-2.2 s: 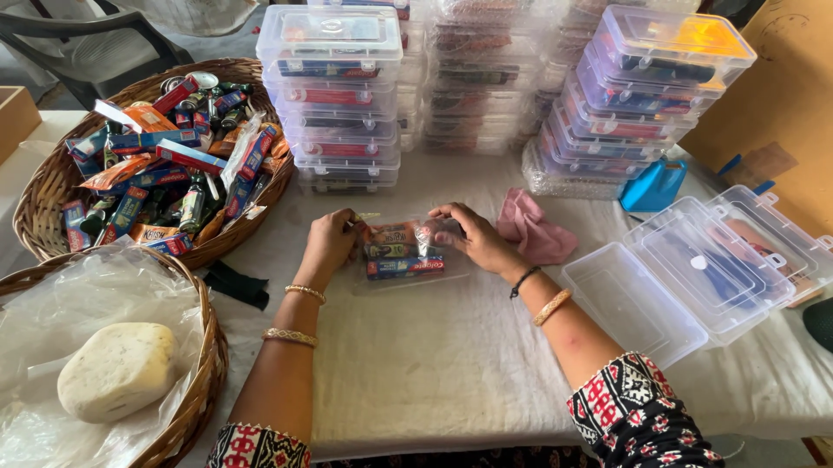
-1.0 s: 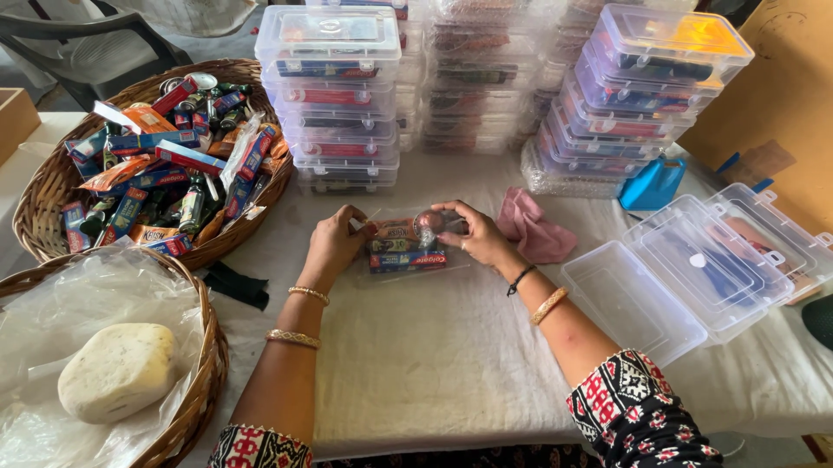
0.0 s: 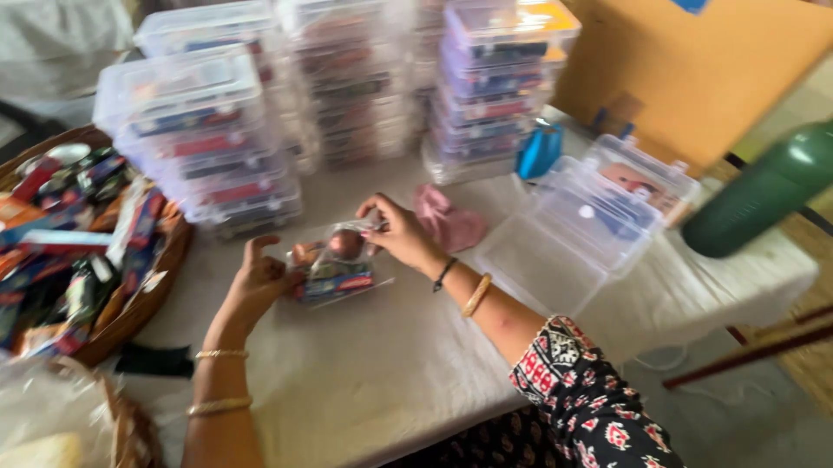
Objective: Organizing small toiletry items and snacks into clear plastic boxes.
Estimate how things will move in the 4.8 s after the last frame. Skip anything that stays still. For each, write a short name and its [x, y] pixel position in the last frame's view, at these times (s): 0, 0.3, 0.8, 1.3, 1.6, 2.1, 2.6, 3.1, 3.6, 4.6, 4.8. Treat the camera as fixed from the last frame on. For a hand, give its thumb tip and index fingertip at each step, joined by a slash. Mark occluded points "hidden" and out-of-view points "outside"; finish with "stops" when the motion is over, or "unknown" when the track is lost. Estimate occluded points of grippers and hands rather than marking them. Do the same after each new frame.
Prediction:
clear plastic pouch of toiletries: [335, 265] [418, 252] [598, 251] [606, 255] [590, 259] [558, 233] [388, 268] [388, 268] [388, 268] [369, 254] [380, 251]
clear plastic box with hinged lid: [544, 269] [544, 269] [544, 269] [544, 269] [555, 261] [546, 253] [520, 266] [404, 265] [373, 254] [361, 243] [365, 246]
pink cloth: [449, 220] [449, 220] [449, 220] [449, 220] [449, 220] [449, 220] [449, 220] [449, 220] [487, 177] [507, 193] [507, 193]
left hand: [302, 277]/[280, 239] [361, 253]/[344, 212] [521, 231]/[516, 213] [542, 265]/[546, 245] [551, 292]/[544, 246] [577, 303]/[579, 278] [469, 251]/[461, 230] [361, 233]/[362, 228] [323, 226]/[309, 211] [356, 284]/[365, 252] [355, 283]/[362, 256]
right hand: [363, 235]/[362, 216] [449, 235]/[449, 219] [598, 268]/[602, 249] [590, 271]/[594, 258] [623, 250]/[650, 223] [620, 250]/[632, 224] [595, 260]/[591, 249] [478, 218]/[464, 193] [476, 207]/[472, 193] [378, 256]/[373, 237] [404, 247]/[393, 225]

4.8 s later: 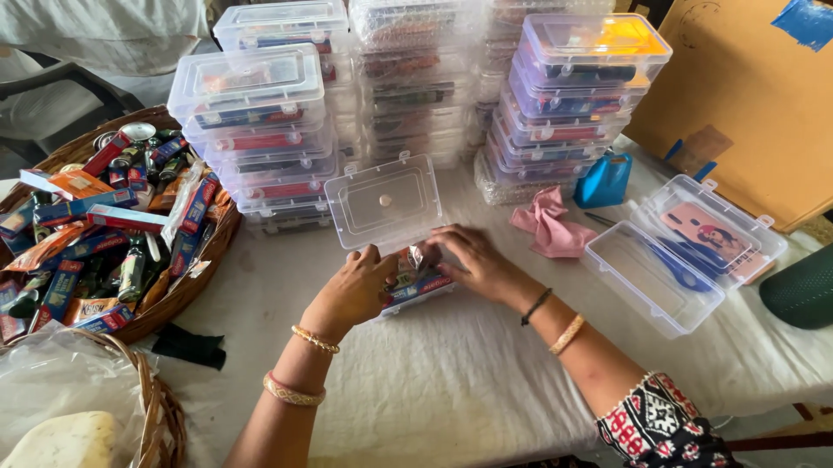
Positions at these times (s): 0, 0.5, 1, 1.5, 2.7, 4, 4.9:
clear plastic pouch of toiletries: [414, 277] [418, 273] [412, 272] [406, 273] [420, 185] stops
clear plastic box with hinged lid: [397, 257] [405, 261] [403, 260] [402, 265] [415, 269] [434, 274] [421, 230]
left hand: [383, 297]/[394, 271] [384, 303]/[396, 270] [384, 293]/[381, 270] [339, 215]/[349, 215] [404, 324]/[410, 247] [408, 318]/[426, 249] [406, 269]/[415, 222]
right hand: [437, 269]/[430, 245] [451, 267]/[449, 258] [447, 279]/[451, 268] [456, 278]/[449, 265] [456, 301]/[454, 280] [463, 254]/[467, 224] [489, 227]/[475, 227]

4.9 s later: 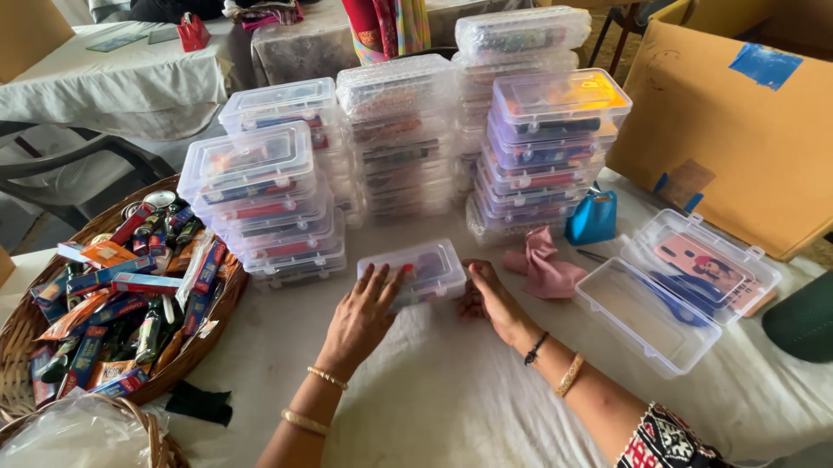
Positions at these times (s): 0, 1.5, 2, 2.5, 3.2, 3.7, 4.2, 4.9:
clear plastic box with hinged lid: [413, 273] [415, 237] stops
pink cloth: [544, 265] [544, 265] [544, 265] [544, 265] [526, 260] [497, 288] [499, 293] [505, 296]
right hand: [475, 268]/[463, 268] [451, 287]/[447, 270] [449, 289]/[446, 272] [450, 299]/[444, 276] [520, 290]/[515, 262] [500, 301]/[502, 291] [497, 305]/[504, 295] [498, 308]/[508, 300]

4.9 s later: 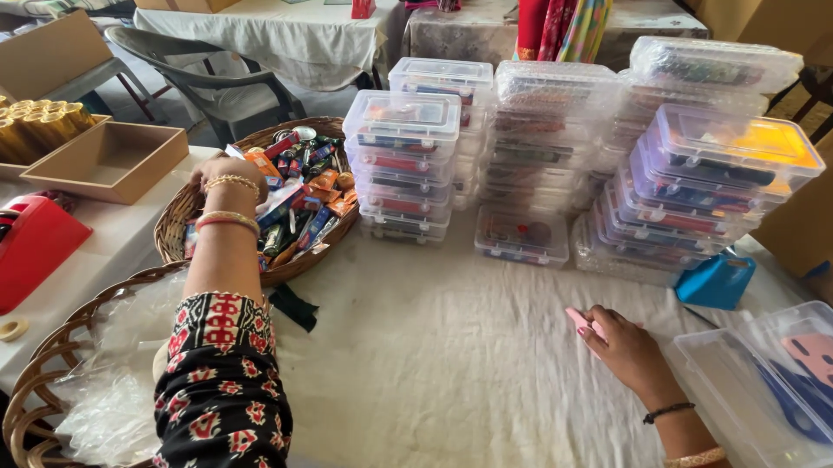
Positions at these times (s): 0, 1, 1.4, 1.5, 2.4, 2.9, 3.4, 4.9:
pink cloth: [583, 322] [588, 329] [586, 324] [584, 322] [483, 257] [528, 278] [507, 276] [517, 295]
round golden-brown ball: hidden hidden hidden hidden hidden [500, 289] [517, 313] [460, 307]
left hand: [257, 201]/[242, 189] [351, 178]/[347, 172] [331, 176]/[318, 172] [324, 157]/[309, 153] [484, 271]/[495, 251] [501, 265]/[505, 278] [518, 288]/[529, 306] [284, 195]/[281, 189]
right hand: [580, 329]/[592, 325] [581, 328]/[593, 327] [581, 324]/[592, 322] [581, 323]/[592, 320] [484, 297]/[490, 263] [513, 288]/[528, 284] [521, 281]/[514, 278] [516, 289]/[531, 300]

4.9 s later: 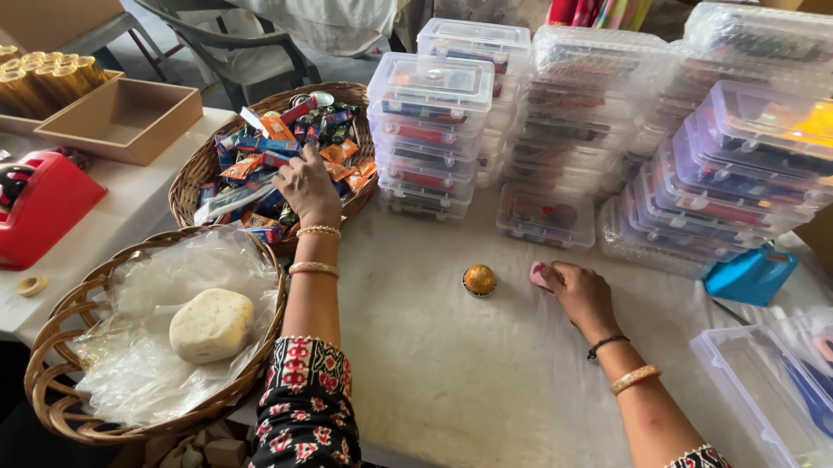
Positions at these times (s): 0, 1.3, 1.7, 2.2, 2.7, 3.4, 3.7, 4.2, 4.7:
pink cloth: [540, 274] [548, 272] [551, 270] [543, 268] [549, 268] [560, 273] [564, 277] [633, 283] [633, 283]
blue and red toothpaste carton: hidden [401, 267] [401, 267] [401, 267] [401, 267] [401, 267] [401, 267] [401, 267] [436, 254]
small toothpaste tube with red cap: hidden hidden hidden hidden hidden hidden hidden [509, 283] [539, 268]
left hand: [308, 161]/[305, 155] [339, 157]/[339, 142] [278, 187]/[286, 149] [291, 153]/[292, 147] [307, 175]/[308, 153] [318, 172]/[310, 168] [342, 142]/[337, 137] [513, 267]/[505, 250] [436, 266]/[432, 246]
right hand: [541, 268]/[554, 280] [549, 271]/[560, 277] [549, 272]/[558, 279] [548, 273]/[557, 280] [547, 275]/[559, 283] [548, 276]/[558, 283] [550, 276]/[558, 282] [512, 287]/[519, 249] [543, 266]/[547, 242]

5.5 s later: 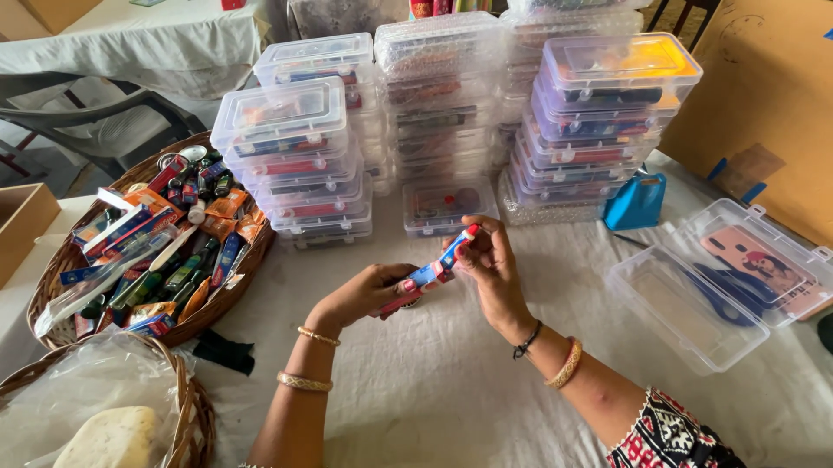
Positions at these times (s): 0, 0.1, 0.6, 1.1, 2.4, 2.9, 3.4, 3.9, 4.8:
blue and red toothpaste carton: [406, 291] [412, 287] [419, 278] [417, 263] [449, 272] [450, 275] [450, 276] [451, 276] [441, 279]
left hand: [419, 285]/[431, 283] [423, 282]/[436, 283] [422, 270]/[433, 273] [431, 284]/[430, 269] [444, 273]/[439, 253] [443, 270]/[442, 256] [447, 269]/[439, 251] [444, 274]/[443, 255] [444, 274]/[444, 242]
right hand: [457, 251]/[464, 221] [462, 247]/[466, 221] [478, 236]/[468, 226] [447, 255]/[445, 249] [455, 248]/[451, 247] [452, 259]/[449, 236] [453, 259]/[453, 250] [453, 275]/[448, 257] [460, 260]/[461, 239]

